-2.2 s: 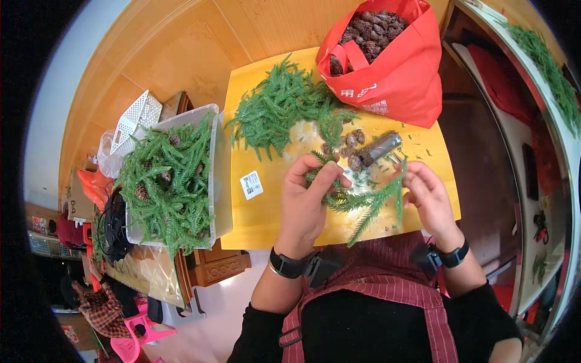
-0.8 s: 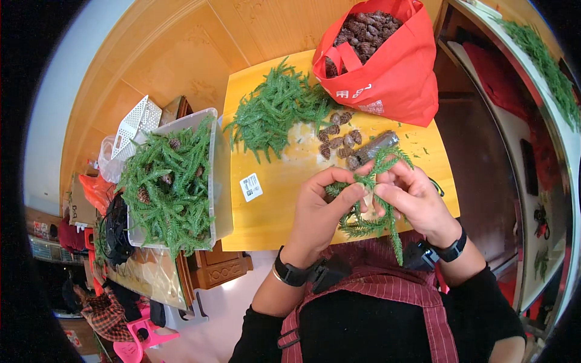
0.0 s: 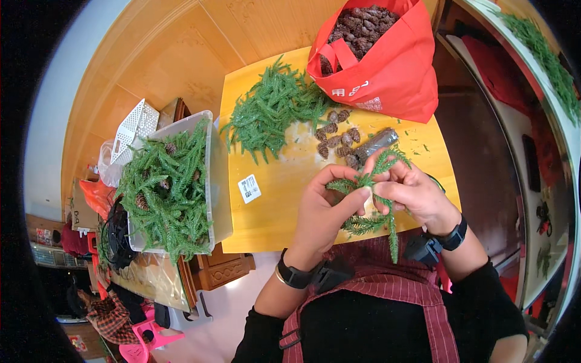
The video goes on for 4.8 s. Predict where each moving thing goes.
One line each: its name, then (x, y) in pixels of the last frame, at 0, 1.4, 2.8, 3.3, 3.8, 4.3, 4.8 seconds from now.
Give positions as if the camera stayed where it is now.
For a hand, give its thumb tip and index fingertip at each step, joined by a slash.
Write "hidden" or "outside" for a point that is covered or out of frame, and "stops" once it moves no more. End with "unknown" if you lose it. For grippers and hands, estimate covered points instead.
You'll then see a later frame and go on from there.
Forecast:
left hand: (366, 192)/(357, 178) (351, 181)/(348, 174) (358, 183)/(356, 177) (366, 192)/(363, 188) (364, 190)/(359, 190) (356, 194)/(358, 184) (358, 196)/(358, 192)
right hand: (377, 187)/(365, 172) (380, 184)/(368, 186) (383, 193)/(375, 176) (377, 208)/(381, 196) (376, 191)/(388, 188) (379, 199)/(376, 191) (379, 196)/(375, 183)

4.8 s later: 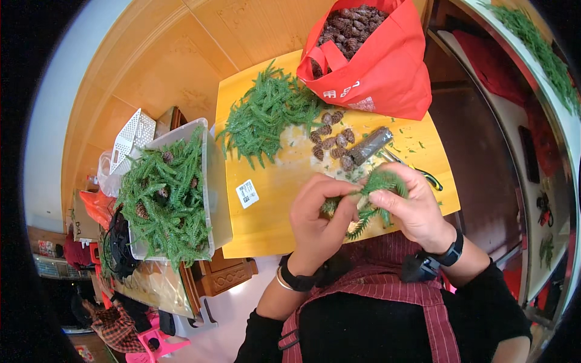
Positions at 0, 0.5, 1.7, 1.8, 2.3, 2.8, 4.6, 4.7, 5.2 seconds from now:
left hand: (352, 197)/(353, 192) (354, 191)/(349, 189) (358, 195)/(356, 192) (360, 193)/(358, 188) (352, 201)/(357, 193) (359, 212)/(369, 210) (365, 215)/(367, 206) stops
right hand: (373, 195)/(369, 183) (377, 192)/(372, 179) (376, 200)/(388, 192) (377, 195)/(389, 189) (383, 199)/(372, 187) (383, 219)/(374, 196) (393, 220)/(388, 203) stops

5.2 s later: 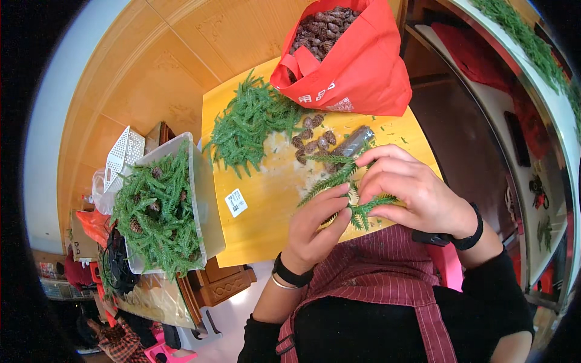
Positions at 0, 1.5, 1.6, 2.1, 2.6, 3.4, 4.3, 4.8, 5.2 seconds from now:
green artificial pine sprig bunch: (350, 189) (342, 195) (341, 192) (332, 191) (326, 186) (338, 205) (332, 210) (324, 201) (320, 195)
yellow and black pliers: hidden (392, 167) (399, 167) (391, 203) (384, 203) (363, 193) (346, 195) (363, 177) (401, 175)
left hand: (350, 213)/(346, 210) (332, 200)/(325, 189) (329, 199)/(322, 188) (326, 194)/(318, 188) (319, 194)/(314, 190) (333, 195)/(329, 193) (323, 196)/(321, 198) (313, 202)/(308, 196) (309, 201)/(303, 192)
right hand: (374, 215)/(371, 199) (405, 185)/(403, 162) (411, 179)/(414, 169) (406, 228)/(401, 228) (401, 232)/(397, 228) (377, 222)/(376, 222) (357, 217)/(368, 216) (379, 202)/(379, 198) (414, 199)/(419, 186)

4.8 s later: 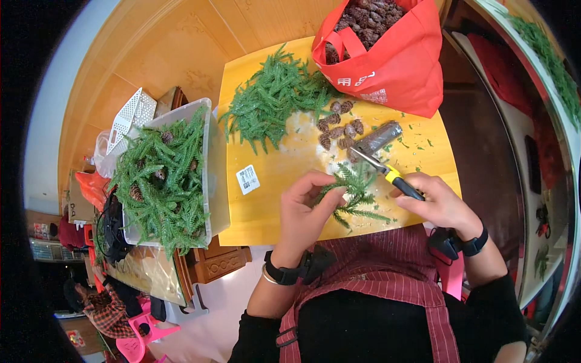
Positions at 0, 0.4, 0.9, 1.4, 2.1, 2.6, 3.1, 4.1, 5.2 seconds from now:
green artificial pine sprig bunch: (352, 192) (348, 187) (303, 188) (286, 187) stops
yellow and black pliers: (389, 173) (424, 178) hidden hidden hidden hidden hidden (427, 177) (427, 177)
small brown pine cone: (325, 142) (325, 142) (325, 142) (325, 141) (316, 150) (301, 168) (304, 178) (344, 182) (351, 175)
thin piece of wire: hidden hidden hidden hidden hidden hidden (351, 141) (360, 171) (359, 172)
left hand: (340, 192)/(336, 185) (335, 190)/(330, 179) (302, 178)/(292, 162) (333, 149)/(327, 136) (325, 160)/(318, 141) (311, 177)/(306, 155) (325, 187)/(314, 159) (371, 203)/(340, 167) (338, 182)/(337, 164)
right hand: (403, 202)/(403, 198) (433, 204)/(440, 192) (396, 167)/(397, 161) (358, 145)/(359, 143) (347, 145)/(346, 141) (358, 150)/(357, 150) (366, 131)/(367, 125) (384, 168)/(387, 162) (376, 173)/(386, 172)

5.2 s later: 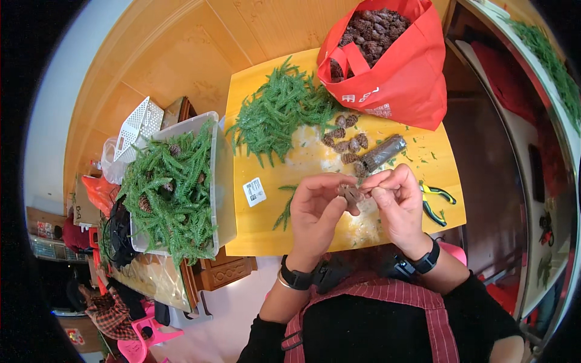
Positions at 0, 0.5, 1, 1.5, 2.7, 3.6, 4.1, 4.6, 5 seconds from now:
small brown pine cone: (350, 196) (345, 194) (345, 197) (342, 202) (354, 208) (361, 215) (361, 211) (353, 203) (351, 203)
thin piece of wire: (360, 189) (356, 189) (353, 188) (347, 193) (351, 189) (369, 204) (367, 200) (361, 190) (354, 189)
left hand: (340, 198)/(339, 181) (329, 191)/(337, 180) (321, 188)/(340, 182) (321, 187)/(342, 187) (351, 207)/(360, 195) (358, 218)/(364, 207) (363, 217)/(362, 200) (358, 211)/(357, 188) (338, 198)/(353, 183)
right hand: (376, 189)/(386, 188) (370, 199)/(379, 196) (367, 195)/(371, 191) (365, 194)/(367, 188) (364, 203)/(350, 186) (371, 210)/(372, 206) (370, 205)/(373, 201) (420, 204)/(425, 173) (440, 202)/(446, 189)

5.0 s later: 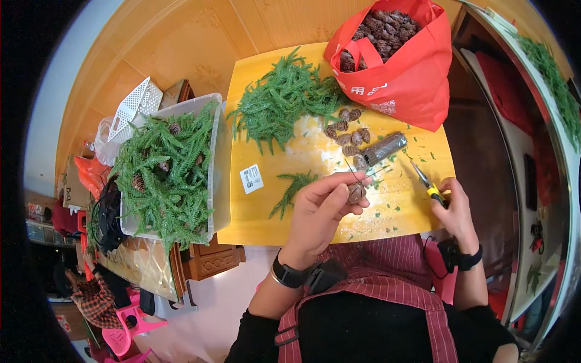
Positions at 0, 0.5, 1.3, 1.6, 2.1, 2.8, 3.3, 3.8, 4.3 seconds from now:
yellow and black pliers: (432, 190) (414, 201) (407, 202) (404, 199) (406, 198) (403, 199) (406, 196) (405, 195) (440, 179)
small brown pine cone: (356, 192) (361, 195) (362, 197) (358, 193) (361, 196) (359, 187) (364, 179) (361, 179) (357, 175)
thin piece of wire: (360, 179) (365, 179) (366, 181) (361, 181) (364, 183) (365, 178) (368, 170) (365, 167) (359, 165)
left hand: (344, 187)/(358, 173) (350, 187)/(360, 179) (352, 192)/(360, 183) (348, 188)/(356, 179) (352, 191)/(358, 183) (351, 183)/(356, 170) (353, 183)/(354, 171) (358, 186)/(356, 170) (351, 181)/(350, 166)
right hand: (437, 201)/(443, 189) (416, 222)/(431, 215) (408, 219)/(422, 214) (407, 220)/(420, 213) (406, 217)/(418, 209) (405, 218)/(419, 213) (407, 215)/(417, 209) (407, 215)/(419, 211) (440, 199)/(450, 199)

